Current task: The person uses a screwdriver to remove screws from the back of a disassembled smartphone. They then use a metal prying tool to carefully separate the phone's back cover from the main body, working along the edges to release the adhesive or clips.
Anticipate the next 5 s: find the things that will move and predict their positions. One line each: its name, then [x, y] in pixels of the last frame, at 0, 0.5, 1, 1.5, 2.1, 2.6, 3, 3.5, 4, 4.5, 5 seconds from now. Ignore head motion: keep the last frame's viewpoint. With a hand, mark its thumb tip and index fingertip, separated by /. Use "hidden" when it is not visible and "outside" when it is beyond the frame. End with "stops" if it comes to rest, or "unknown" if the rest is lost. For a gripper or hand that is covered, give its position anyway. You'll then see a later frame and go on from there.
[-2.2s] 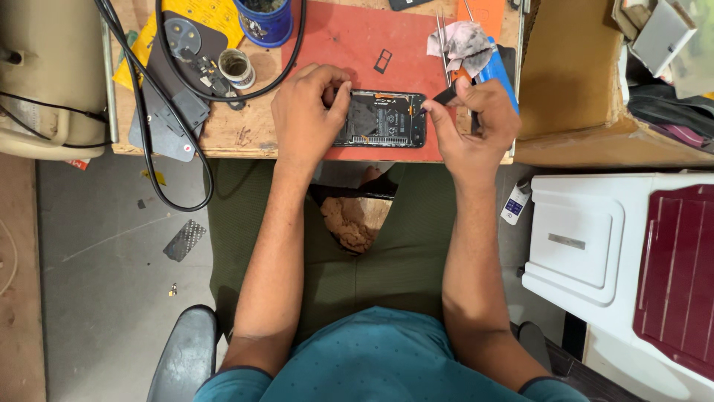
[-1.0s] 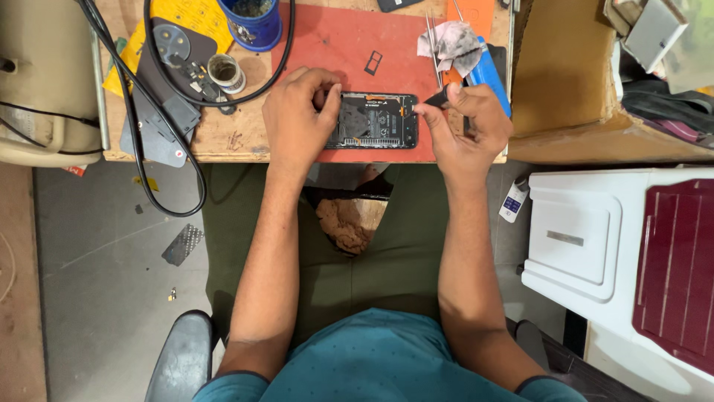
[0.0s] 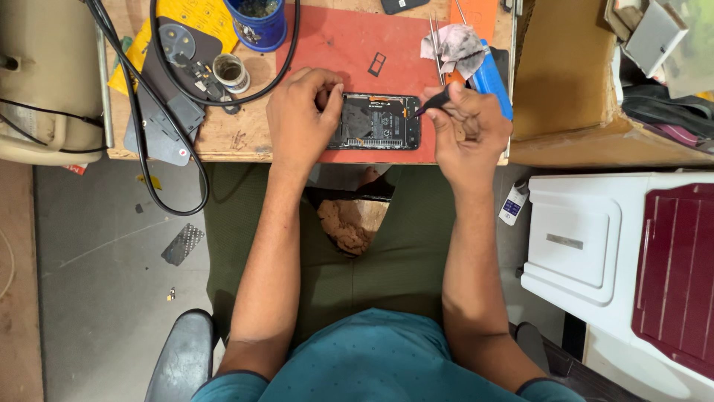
opened black smartphone: [368, 121] [359, 116] [359, 116] [359, 116] [359, 116] [359, 116] [359, 116] [351, 119] [336, 115] [330, 116] [339, 121]
black and pink screwdriver: [435, 102] [423, 101] [345, 82] [442, 91] [446, 139] [447, 141] [451, 134] [394, 130] [359, 117] [358, 123] [401, 123]
left hand: [337, 88]/[336, 84] [298, 66]/[302, 68] [304, 67]/[306, 70] [320, 76]/[321, 77] [415, 125]/[415, 116] [413, 130]/[409, 125] [406, 124]/[403, 117] [310, 97]/[301, 83] [308, 99]/[304, 80] [309, 101]/[305, 81] [315, 100]/[307, 83]
right hand: [431, 105]/[451, 88] [399, 90]/[403, 81] [334, 83]/[337, 74] [418, 73]/[421, 79] [421, 122]/[420, 125] [421, 124]/[419, 126] [425, 121]/[425, 123] [368, 128]/[370, 128] [340, 118]/[344, 112] [342, 122]/[340, 111] [383, 90]/[385, 94]

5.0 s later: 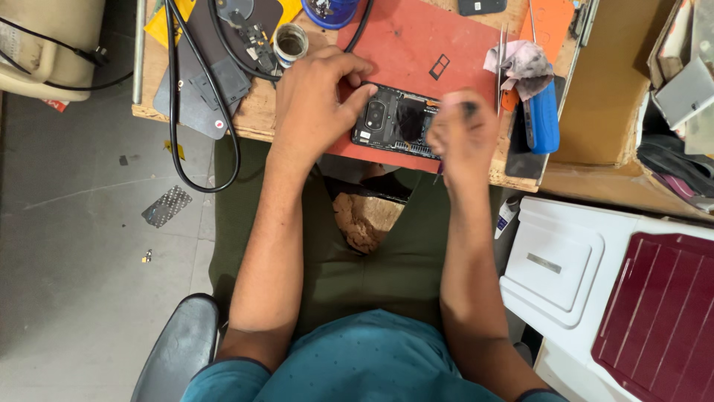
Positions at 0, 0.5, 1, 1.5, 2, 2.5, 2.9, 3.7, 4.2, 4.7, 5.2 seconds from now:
black and pink screwdriver: [457, 134] [476, 104] [449, 108] [429, 105] [408, 110] [433, 100] [428, 100] [421, 107] [414, 103] [420, 99] [426, 99]
left hand: [372, 91]/[368, 70] [383, 107]/[374, 75] [380, 108]/[374, 75] [379, 106]/[372, 75] [380, 105]/[373, 75] [381, 106]/[374, 75] [381, 106]/[375, 77] [381, 103]/[373, 75] [387, 95]/[389, 79] [385, 97]/[389, 90] [386, 96]/[388, 91]
right hand: [447, 95]/[447, 100] [470, 99]/[540, 81] [432, 108]/[491, 93] [421, 115]/[462, 88] [392, 114]/[422, 106] [432, 107]/[459, 92] [427, 105]/[452, 86] [412, 116]/[435, 113] [417, 110]/[431, 107] [408, 101]/[437, 93] [409, 106]/[447, 100]

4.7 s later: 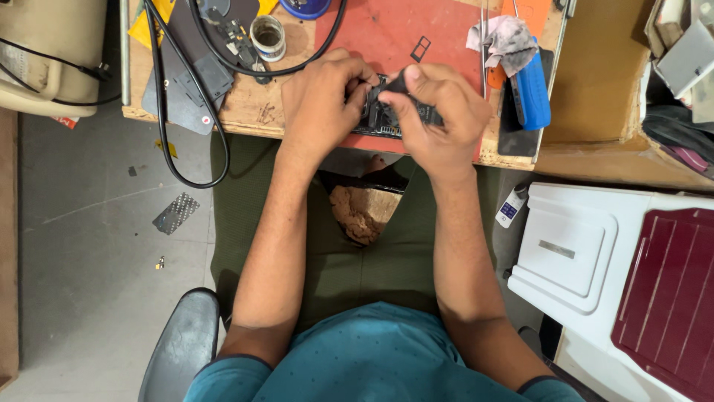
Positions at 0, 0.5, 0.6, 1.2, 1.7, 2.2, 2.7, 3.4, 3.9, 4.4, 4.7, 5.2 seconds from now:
opened black smartphone: [386, 113] [390, 112] [390, 112] [397, 111] [396, 108] [398, 108] [401, 108] [405, 113] [408, 117] [393, 86] [374, 70] [365, 94]
black and pink screwdriver: [395, 85] [403, 85] [403, 83] [451, 17] [447, 11] stops
small black SIM tray: [421, 48] [421, 48] [421, 48] [421, 48] [421, 48] [421, 48] [421, 48] [452, 48] [507, 117] [469, 130] [452, 136] [431, 173]
left hand: [366, 88]/[369, 81] [367, 87]/[368, 82] [367, 88]/[369, 82] [372, 101]/[365, 86] [367, 99]/[360, 86] [381, 104]/[386, 61] [398, 133]/[397, 72] [395, 155]/[404, 77] [399, 155]/[401, 84] [356, 73]/[443, 78] [331, 56]/[431, 54] [348, 108]/[421, 92]
right hand: [384, 88]/[410, 77] [386, 93]/[422, 84] [386, 89]/[421, 72] [452, 22]/[461, 8] [444, 48]/[450, 38] [417, 59]/[423, 45] [434, 59]/[434, 47] [439, 57]/[460, 32] [496, 124]/[508, 81] [439, 174]/[441, 170] [460, 131]/[453, 117] [441, 165]/[441, 147]

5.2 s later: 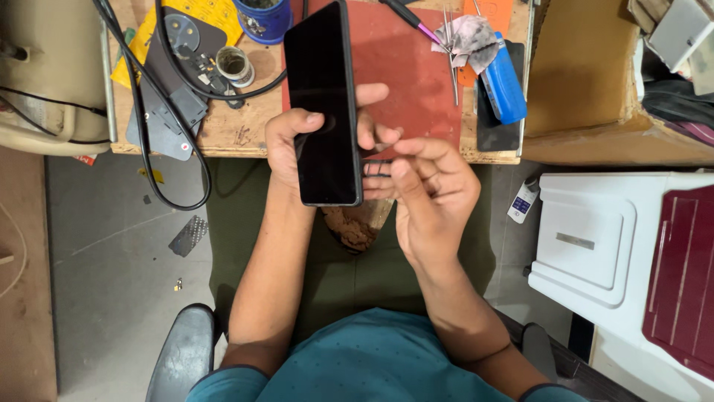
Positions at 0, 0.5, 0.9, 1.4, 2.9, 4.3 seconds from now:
opened black smartphone: [324, 105] [320, 116] [326, 115] [331, 121] [368, 83] [356, 103]
small black SIM tray: [378, 170] [361, 191] [367, 188] [374, 189] hidden hidden
left hand: [309, 119]/[378, 96] [303, 136]/[374, 120] [307, 140]/[380, 124] [311, 145]/[387, 132] [360, 122]/[348, 54] [316, 147]/[326, 71]
right hand: [400, 163]/[401, 146] [377, 192]/[385, 180] [383, 187]/[386, 181] [383, 187]/[385, 185] [405, 133]/[401, 134] [369, 148]/[386, 88]

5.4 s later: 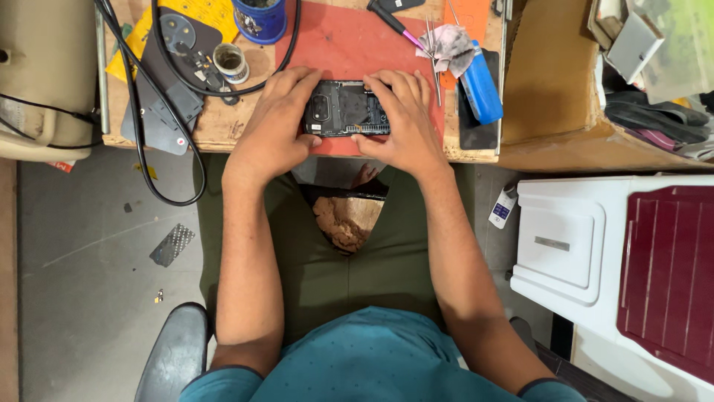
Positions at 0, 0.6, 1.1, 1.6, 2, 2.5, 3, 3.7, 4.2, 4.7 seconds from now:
dark phone back cover: [402, 4] outside [424, 9] [301, 51] [361, 81] [357, 83] [381, 122] [365, 33] stops
blue glue tube with needle tip: [481, 87] [481, 87] [481, 87] [481, 87] [481, 87] [481, 87] [481, 87] [465, 143] [385, 208] [396, 185]
left hand: [314, 146]/[320, 73] [317, 148]/[338, 107] [323, 120]/[307, 59] [264, 77]/[315, 49] [332, 114]/[369, 73] [333, 98]/[363, 64] [379, 98]/[370, 88] [392, 70]/[398, 44] [354, 90]/[359, 93] [365, 95]/[385, 99]
right hand: [357, 142]/[367, 77] outside [452, 15]/outside [286, 201]/[306, 106] [388, 120]/[366, 13] [346, 127]/[373, 38] [466, 34]/[493, 12] [445, 147]/[459, 118] [367, 207]/[373, 160] [367, 183]/[381, 145]

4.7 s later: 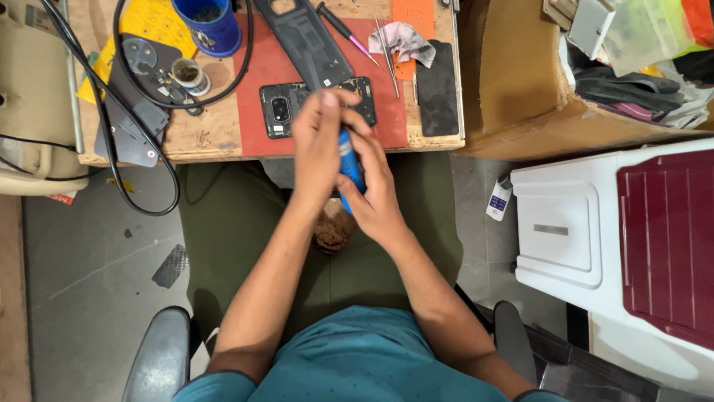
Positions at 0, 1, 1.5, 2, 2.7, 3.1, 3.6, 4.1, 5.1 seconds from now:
blue glue tube with needle tip: [349, 168] [338, 195] [338, 197] [334, 194] [335, 194] [336, 195] [337, 200] [335, 198] [325, 198]
flat black screen panel: [437, 88] [434, 68] [444, 59] [441, 68] [440, 69] [441, 74] [452, 81] [452, 88] [447, 91]
left hand: [318, 94]/[340, 97] [379, 125]/[388, 148] [383, 126]/[394, 148] [381, 125]/[392, 145] [380, 125]/[392, 145] [382, 127]/[395, 148] [380, 128]/[390, 150] [379, 130]/[390, 150] [386, 135]/[373, 162]
right hand: [337, 177]/[346, 141] [423, 95]/[437, 81] [425, 94]/[428, 88] [417, 107]/[422, 103] [417, 116]/[425, 115] [412, 117]/[423, 116] [417, 111]/[424, 106] [431, 118]/[430, 107] [415, 125]/[428, 127]

